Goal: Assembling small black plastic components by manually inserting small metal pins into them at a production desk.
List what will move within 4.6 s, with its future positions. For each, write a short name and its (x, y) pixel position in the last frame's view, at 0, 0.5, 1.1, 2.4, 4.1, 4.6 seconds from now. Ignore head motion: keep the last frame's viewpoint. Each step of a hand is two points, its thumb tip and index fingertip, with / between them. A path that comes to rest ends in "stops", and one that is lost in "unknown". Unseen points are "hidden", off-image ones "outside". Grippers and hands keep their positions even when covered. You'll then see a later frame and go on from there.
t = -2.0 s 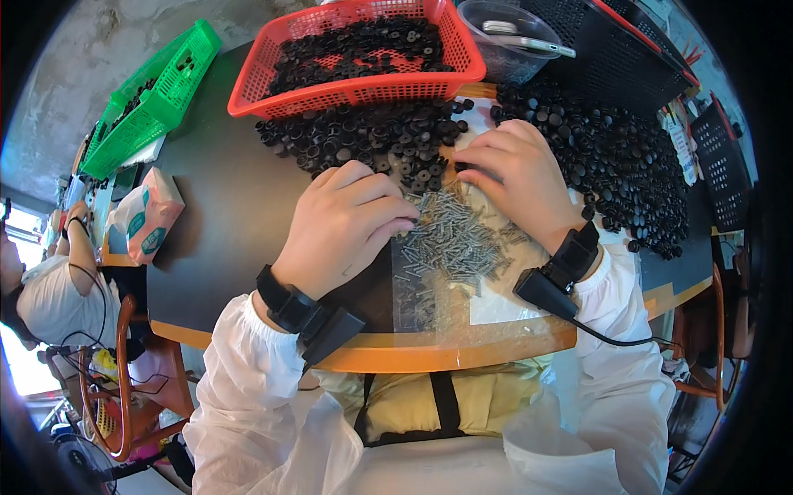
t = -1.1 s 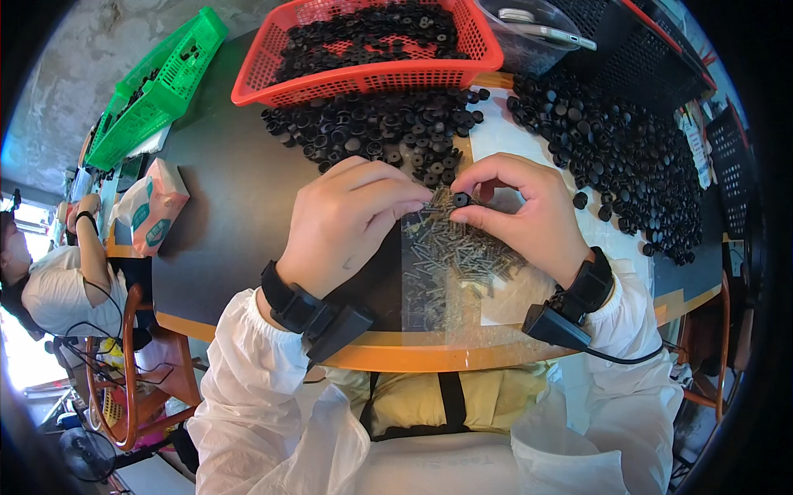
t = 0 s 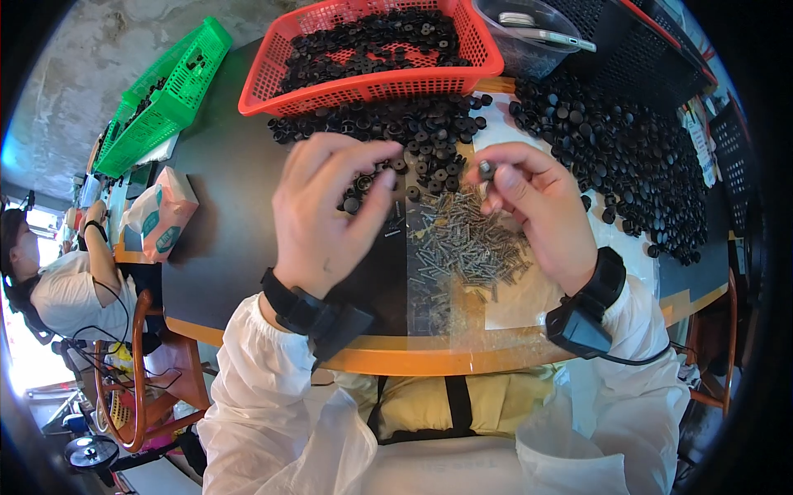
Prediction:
black plastic disc with hole: (487, 171) (505, 158) (463, 196) (451, 217) (456, 227) hidden
small metal pin: (484, 166) (504, 154) (451, 197) hidden hidden hidden
black plastic cap: hidden hidden (423, 195) (436, 217) (447, 229) hidden
left hand: (376, 177)/(386, 148) (383, 190)/(387, 161) (423, 213)/(418, 179) (431, 233)/(429, 199) (444, 249)/(458, 223) (397, 228)/(405, 212)
right hand: (490, 183)/(472, 165) (524, 146)/(485, 153) (464, 212)/(462, 181) (453, 230)/(455, 204) (461, 237)/(440, 215) (498, 152)/(485, 128)

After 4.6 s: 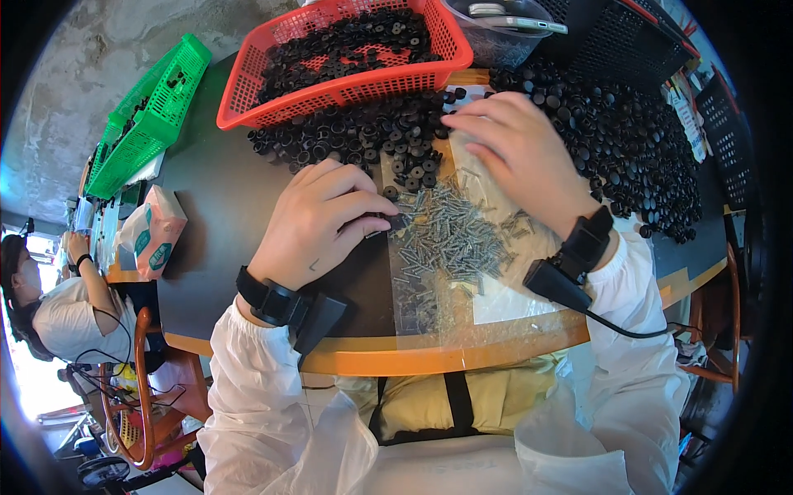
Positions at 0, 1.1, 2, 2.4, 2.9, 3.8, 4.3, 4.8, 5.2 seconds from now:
black plastic disc with hole: hidden (440, 177) (429, 217) (458, 159) (442, 174) (420, 214) (422, 215) (421, 209) (424, 217)
small metal pin: hidden (406, 205) (418, 212) (447, 157) (431, 173) hidden hidden hidden hidden
black plastic cap: hidden hidden hidden hidden (329, 208) (404, 214) (408, 215) (405, 208) (412, 216)
left hand: (380, 229)/(385, 213) (392, 220)/(397, 206) (410, 228)/(397, 190) (353, 193)/(329, 173) (331, 224)/(329, 198) (405, 234)/(392, 194) (410, 234)/(397, 198) (409, 227)/(393, 192) (409, 233)/(400, 202)
right hand: (475, 145)/(460, 122) (451, 191)/(434, 152) (437, 230)/(431, 206) (462, 176)/(449, 150) (450, 189)/(441, 168) (428, 227)/(420, 201) (432, 229)/(422, 201) (432, 225)/(421, 195) (437, 222)/(424, 197)

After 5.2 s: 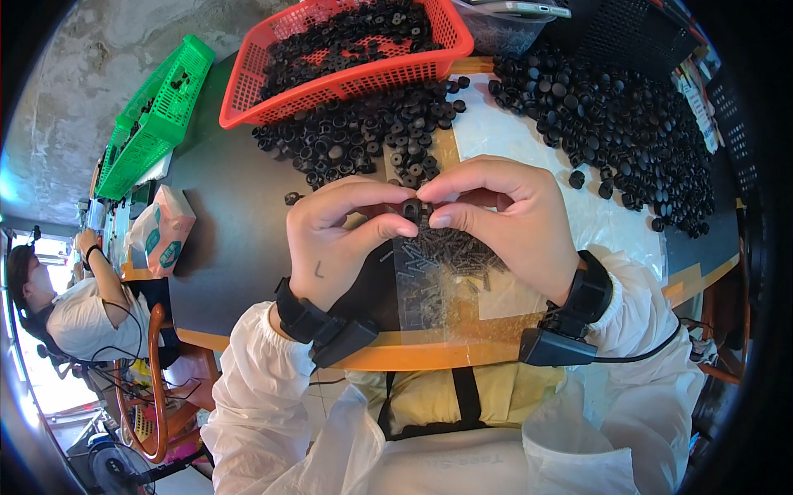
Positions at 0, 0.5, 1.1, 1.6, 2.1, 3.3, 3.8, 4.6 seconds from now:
black plastic disc with hole: (425, 212) (429, 229) (428, 228) hidden hidden hidden hidden hidden
black plastic cap: (413, 210) (419, 229) (421, 230) hidden hidden hidden hidden hidden
small metal pin: hidden hidden hidden hidden hidden hidden (370, 239) (385, 215)
left hand: (411, 227)/(401, 196) (405, 233)/(409, 215) (412, 241)/(414, 214) (281, 190)/(259, 194) (298, 193)/(285, 185) (379, 255)/(380, 241) (358, 237)/(359, 218) (372, 214)/(368, 204)
right hand: (438, 217)/(424, 191) (445, 231)/(411, 206) (447, 227)/(415, 206) (553, 87)/(543, 65) (451, 180)/(429, 164) (443, 189)/(423, 165) (445, 194)/(423, 170) (438, 202)/(433, 173)

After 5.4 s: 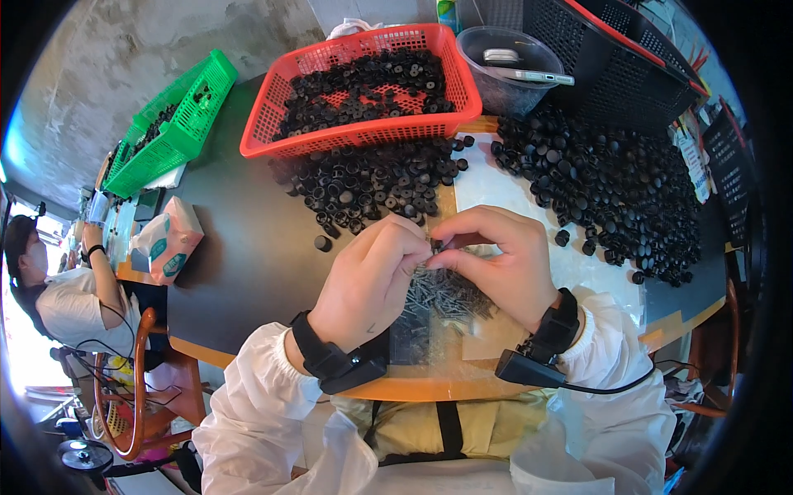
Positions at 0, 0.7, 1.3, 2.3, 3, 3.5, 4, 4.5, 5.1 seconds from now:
black plastic disc with hole: (437, 246) (445, 227) (433, 249) (430, 266) (429, 268) (429, 265) (432, 268) (435, 292) hidden
small metal pin: (431, 246) (436, 227) (421, 249) hidden hidden hidden hidden hidden hidden
black plastic cap: hidden (375, 227) (404, 248) (417, 267) (419, 267) (419, 264) (421, 266) (429, 293) hidden
left hand: (418, 250)/(418, 248) (386, 233)/(401, 224) (418, 274)/(398, 233) (425, 291)/(402, 248) (430, 293)/(398, 253) (427, 289)/(397, 251) (432, 304)/(396, 252) (440, 303)/(421, 285) (368, 214)/(360, 199)
right hand: (434, 261)/(438, 233) (444, 243)/(443, 211) (437, 265)/(435, 235) (433, 282)/(432, 253) (433, 283)/(433, 259) (433, 277)/(441, 254) (435, 276)/(447, 265) (436, 300)/(414, 282) (556, 143)/(556, 117)

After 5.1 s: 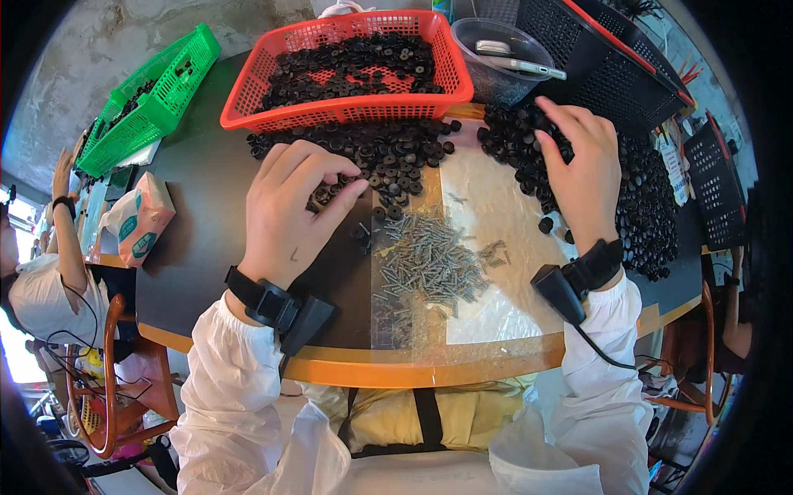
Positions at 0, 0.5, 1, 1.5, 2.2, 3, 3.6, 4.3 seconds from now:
black plastic disc with hole: hidden hidden hidden (435, 159) (423, 188) (417, 212) (420, 201) (436, 180)
small metal pin: hidden hidden hidden (395, 208) (386, 182) (408, 211) (412, 204) (429, 180)
left hand: (352, 192)/(346, 175) (391, 246)/(403, 229) (390, 245)/(393, 236) (380, 209)/(379, 194) (379, 194)/(379, 167) (396, 219)/(398, 207) (393, 220)/(399, 199) (342, 225)/(331, 194)
right hand: (544, 134)/(545, 109) (454, 176)/(448, 151) (444, 176)/(444, 153) (434, 168)/(440, 156) (427, 200)/(422, 183) (413, 229)/(409, 203) (420, 216)/(402, 183) (442, 191)/(432, 170)

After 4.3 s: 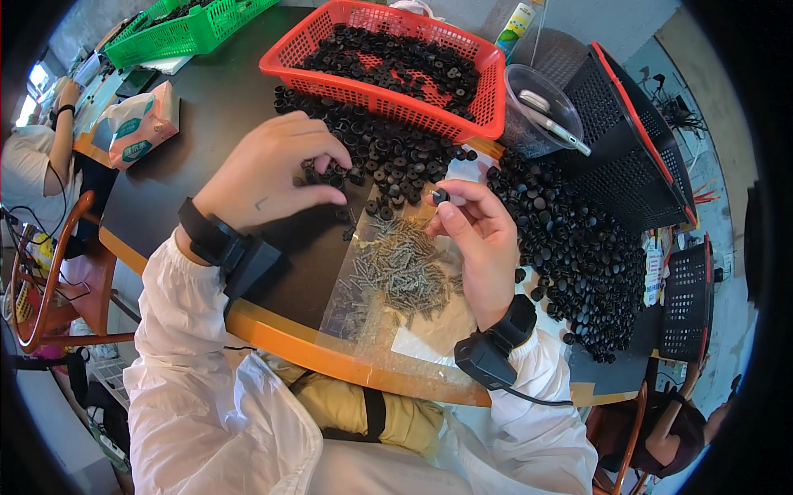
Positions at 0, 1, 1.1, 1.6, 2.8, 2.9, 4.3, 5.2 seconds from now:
black plastic disc with hole: (440, 197) (410, 224) (410, 223) (402, 224) (404, 228) (404, 227) (400, 250) hidden
small metal pin: (434, 194) (402, 223) (401, 222) hidden hidden hidden hidden hidden
black plastic cap: hidden (387, 210) (383, 214) (390, 222) (393, 227) (393, 225) (394, 247) hidden
left hand: (335, 203)/(337, 171) (379, 231)/(392, 202) (379, 232)/(391, 200) (383, 241)/(392, 205) (383, 244)/(393, 211) (383, 244)/(394, 211) (380, 249)/(404, 229) (381, 198)/(394, 180)
right hand: (441, 208)/(440, 186) (407, 238)/(415, 216) (406, 238)/(416, 215) (401, 238)/(408, 214) (404, 244)/(411, 218) (403, 244)/(410, 218) (394, 271)/(393, 228) (497, 191)/(501, 167)

